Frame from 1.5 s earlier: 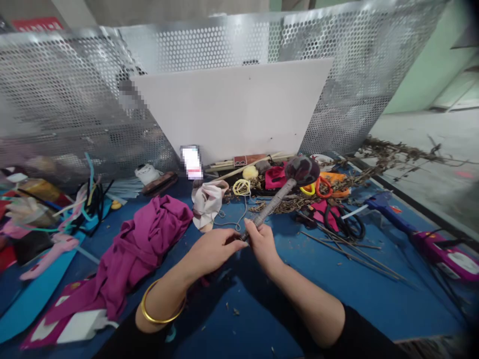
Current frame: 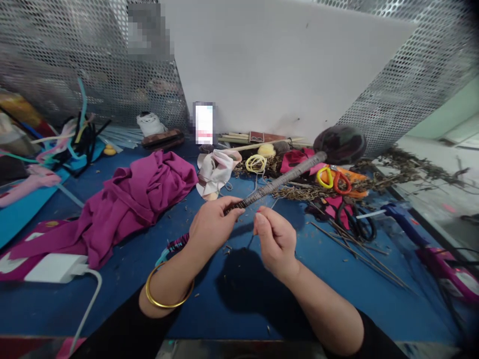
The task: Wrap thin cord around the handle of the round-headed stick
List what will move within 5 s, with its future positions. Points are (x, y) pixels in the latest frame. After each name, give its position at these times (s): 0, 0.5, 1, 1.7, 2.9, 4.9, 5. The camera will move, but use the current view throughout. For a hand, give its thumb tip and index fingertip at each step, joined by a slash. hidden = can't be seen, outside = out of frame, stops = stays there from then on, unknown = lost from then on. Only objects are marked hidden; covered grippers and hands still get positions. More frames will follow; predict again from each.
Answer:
round-headed stick with wrapped handle: (254, 196) (255, 214) (258, 218) (262, 222) (249, 195) (223, 163) (232, 168)
thin grey cord: (254, 214) (258, 205) (260, 207) (260, 212) (298, 186) hidden (314, 210)
left hand: (242, 209)/(244, 203) (245, 219)/(250, 215) (244, 224)/(244, 224) (250, 226)/(250, 224) (228, 202)/(234, 192) (205, 186)/(206, 171) (215, 187)/(217, 173)
right hand: (258, 218)/(260, 239) (276, 202)/(270, 225) (269, 200)/(261, 216) (271, 193)/(261, 208) (342, 176)/(336, 185) unknown

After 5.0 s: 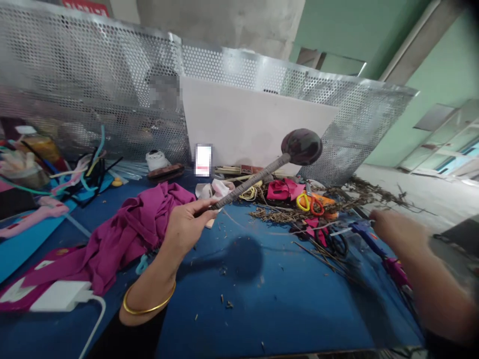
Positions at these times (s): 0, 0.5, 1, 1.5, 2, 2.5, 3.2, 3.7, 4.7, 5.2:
round-headed stick with wrapped handle: (231, 196) (256, 201) (259, 211) (260, 213) (261, 225) (263, 231) (266, 232) (252, 211) (258, 215) (256, 214)
thin grey cord: (299, 231) (247, 221) (291, 238) (294, 237) (315, 231) (268, 223) (264, 224) (281, 207) (263, 219) (253, 227)
left hand: (217, 211)/(218, 201) (242, 213)/(245, 203) (246, 220)/(247, 215) (246, 222)/(247, 217) (250, 229)/(252, 226) (251, 232)/(253, 229) (253, 234)/(258, 229) (238, 216)/(239, 209) (244, 223)/(246, 218) (246, 223)/(247, 217)
right hand: (368, 211)/(374, 217) (247, 224)/(242, 229) (256, 242)/(254, 256) (252, 246)/(256, 262) (272, 215)/(265, 220) (269, 212)/(261, 216) (264, 214)/(256, 217) (306, 201)/(303, 208) unknown

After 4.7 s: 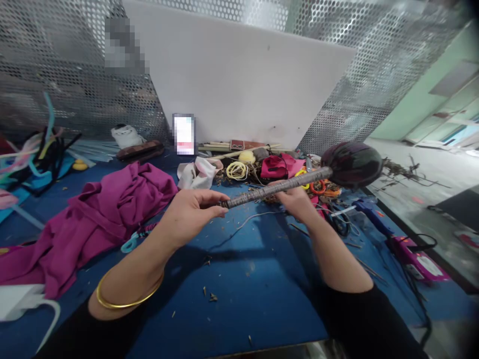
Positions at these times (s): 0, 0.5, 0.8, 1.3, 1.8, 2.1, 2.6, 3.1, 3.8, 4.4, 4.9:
round-headed stick with wrapped handle: (244, 198) (242, 197) (245, 202) (248, 203) (245, 214) (248, 217) (248, 218) (250, 219) (250, 220) (248, 213) (227, 198)
thin grey cord: (249, 204) (234, 215) (235, 219) (275, 224) (243, 216) (246, 213) (242, 215) (243, 213) (247, 212) (266, 207) (275, 183)
left hand: (226, 210)/(230, 203) (228, 209)/(231, 202) (233, 214)/(236, 206) (232, 212)/(234, 207) (235, 218)/(240, 214) (236, 221)/(241, 217) (237, 223)/(240, 222) (235, 224)/(239, 223) (236, 223)/(242, 212) (230, 216)/(237, 209) (207, 203)/(212, 196)

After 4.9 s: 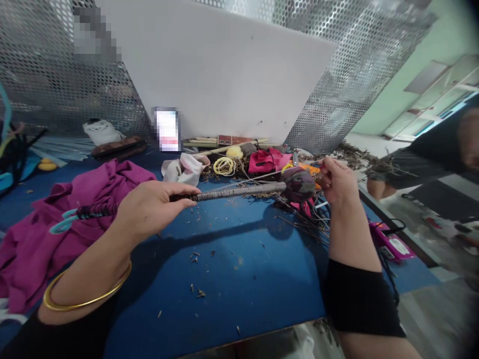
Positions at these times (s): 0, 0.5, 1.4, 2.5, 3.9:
round-headed stick with wrapped handle: (213, 194) (231, 194) (236, 199) (232, 211) (235, 216)
thin grey cord: (262, 178) (266, 187) (277, 214) (286, 214) (233, 207)
left hand: (192, 201)/(198, 193) (212, 208)/(213, 199) (223, 209)/(225, 206) (224, 218)/(228, 216) (225, 222)/(228, 214)

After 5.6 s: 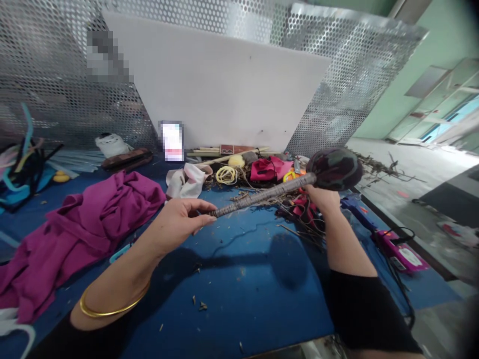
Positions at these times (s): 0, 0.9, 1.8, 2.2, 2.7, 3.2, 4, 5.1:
round-headed stick with wrapped handle: (232, 207) (237, 211) (236, 221) (237, 224) (237, 225) (238, 225) (237, 226) (233, 209)
thin grey cord: (258, 225) (270, 218) (237, 222) (239, 222) (237, 217) (238, 218) (236, 219) (257, 232)
left hand: (216, 219)/(216, 214) (224, 227)/(229, 218) (225, 228)/(234, 224) (226, 232)/(235, 224) (225, 231)/(227, 223) (228, 232)/(235, 223) (228, 231)/(235, 223) (219, 223)/(221, 215)
right hand: (305, 180)/(304, 182) (237, 223)/(233, 242) (241, 217)/(239, 229) (241, 215)/(239, 227) (241, 210)/(237, 220) (240, 213)/(238, 223) (240, 212)/(238, 224) (298, 183)/(298, 184)

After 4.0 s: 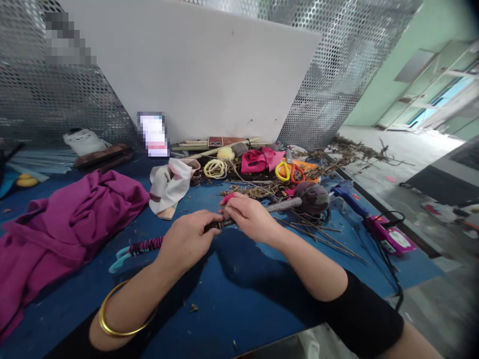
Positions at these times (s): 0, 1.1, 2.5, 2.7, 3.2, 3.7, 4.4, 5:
round-headed stick with wrapped handle: (228, 222) (221, 205) (230, 212) (228, 222) (234, 225) (237, 224) (229, 214) (212, 199)
thin grey cord: (225, 215) (250, 227) (253, 216) (225, 219) (227, 217) (233, 215) (238, 199) (264, 176)
left hand: (217, 229)/(225, 220) (205, 222)/(209, 213) (214, 224)/(221, 217) (214, 229)/(224, 224) (218, 232)/(229, 228) (218, 232)/(232, 222) (207, 222)/(221, 215) (189, 209)/(198, 199)
right hand: (228, 208)/(228, 220) (290, 174)/(289, 175) (219, 234)/(223, 248) (229, 214)/(224, 225) (228, 211)/(217, 214) (231, 207)/(221, 209) (256, 187)/(255, 197) (317, 158)/(318, 165)

